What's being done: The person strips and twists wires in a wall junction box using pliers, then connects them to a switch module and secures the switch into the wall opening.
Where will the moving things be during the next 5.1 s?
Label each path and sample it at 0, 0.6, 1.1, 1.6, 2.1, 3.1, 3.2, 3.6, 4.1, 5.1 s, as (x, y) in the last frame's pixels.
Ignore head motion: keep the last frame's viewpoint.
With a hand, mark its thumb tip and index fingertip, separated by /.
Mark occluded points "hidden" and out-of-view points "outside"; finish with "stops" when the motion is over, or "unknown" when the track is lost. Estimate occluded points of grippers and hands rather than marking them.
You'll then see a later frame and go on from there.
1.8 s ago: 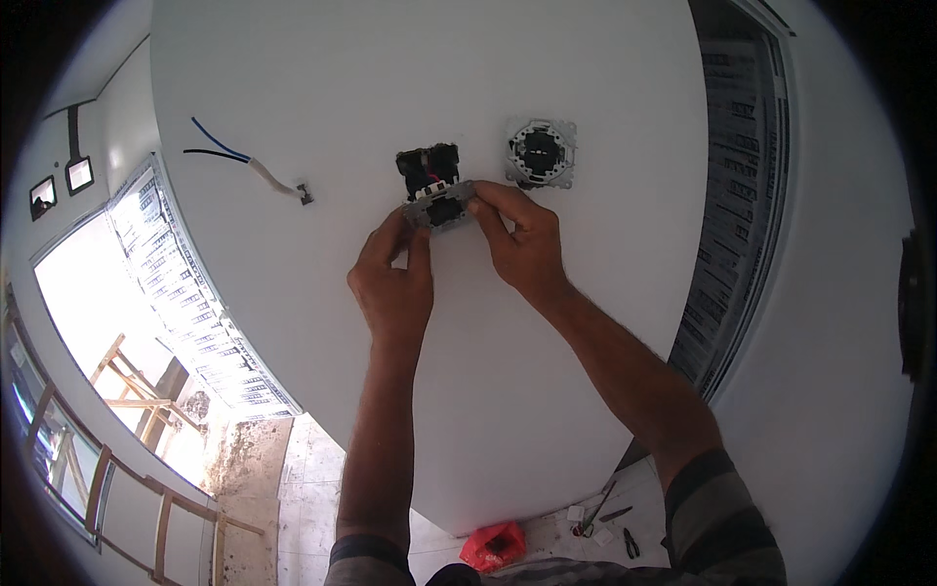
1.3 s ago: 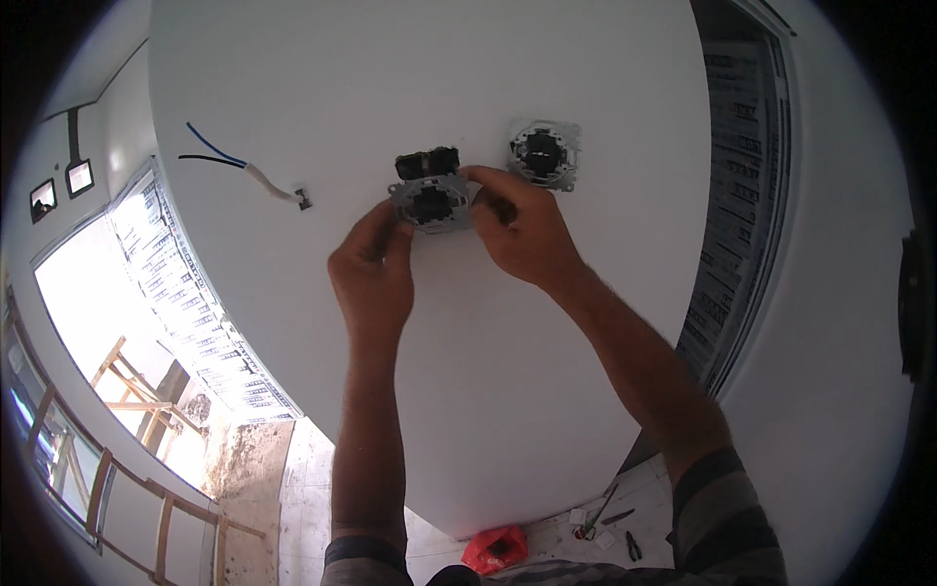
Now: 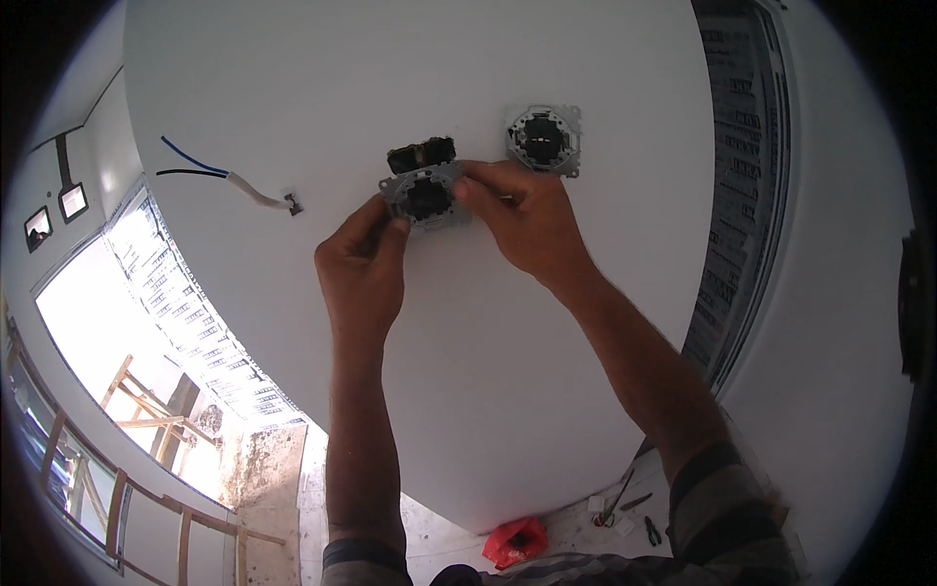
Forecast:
grey metal-framed switch module with black centre: (426, 198) (426, 199) (433, 189) (422, 185) (426, 177) stops
left hand: (398, 221)/(390, 196) (397, 220)/(390, 194) (404, 215)/(397, 186) (400, 212)/(386, 184) (401, 204)/(392, 178) (401, 202)/(397, 150) (398, 202)/(392, 150) (397, 200)/(387, 144) (400, 201)/(388, 144) (410, 209)/(391, 146)
right hand: (460, 188)/(459, 175) (456, 190)/(455, 182) (466, 182)/(471, 182) (452, 173)/(454, 176) (455, 169)/(454, 164) (448, 163)/(455, 160) (445, 162)/(457, 160) (458, 155)/(471, 163) (455, 161)/(480, 169) (449, 165)/(465, 186)

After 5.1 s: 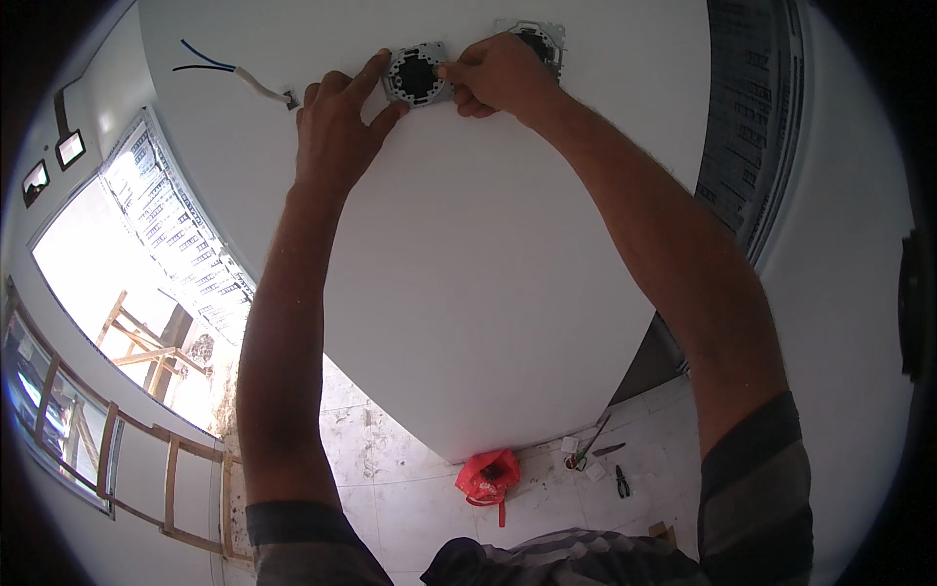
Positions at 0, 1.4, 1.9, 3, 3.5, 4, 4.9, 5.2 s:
right hand: (438, 72)/(452, 92) (436, 68)/(462, 93) (438, 72)/(458, 94) (509, 222)/(524, 238) (647, 572)/(648, 576) (651, 504)/(650, 511) (571, 76)/(564, 67) (567, 78)/(557, 68)

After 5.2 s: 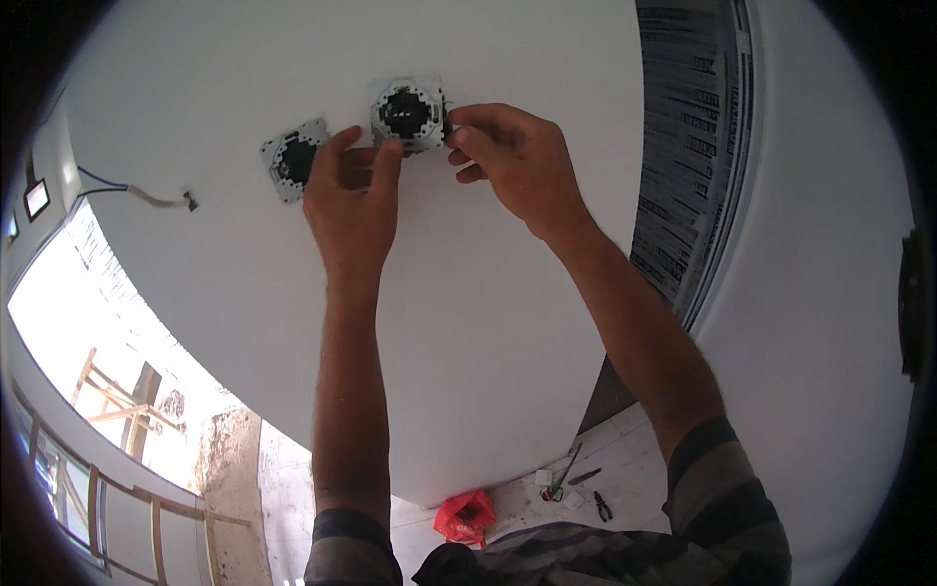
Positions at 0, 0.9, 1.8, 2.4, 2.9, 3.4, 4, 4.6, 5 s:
grey metal-framed double switch module: (407, 113) (374, 130) (366, 129) (378, 124) (373, 117) (385, 120) (420, 112) (435, 95) (449, 93)
left hand: (402, 147)/(357, 128) (391, 168)/(368, 87) (376, 175)/(365, 78) (375, 168)/(388, 72) (388, 160)/(369, 70) (390, 160)/(397, 64) (419, 142)/(362, 84) (436, 128)/(456, 125) (446, 122)/(457, 112)
right hand: (457, 130)/(450, 118) (422, 140)/(415, 100) (395, 138)/(391, 128) (440, 138)/(420, 130) (410, 137)/(402, 145) (420, 140)/(408, 148) (443, 107)/(448, 104) (456, 84)/(466, 79) (477, 93)/(478, 88)

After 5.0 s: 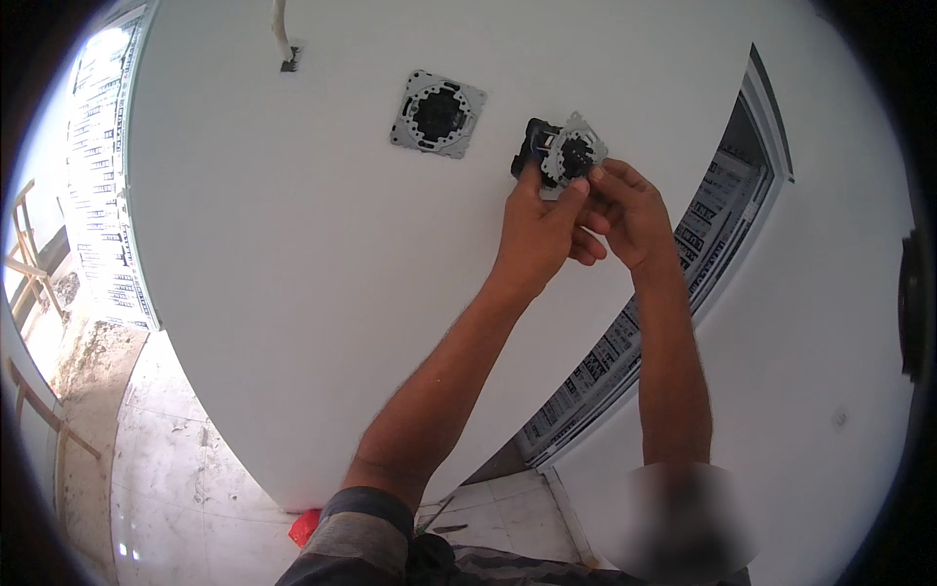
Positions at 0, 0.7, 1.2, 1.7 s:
left hand: (585, 180)/(581, 174) (582, 179)/(581, 170) (594, 170)/(569, 153) (593, 171)/(566, 152)

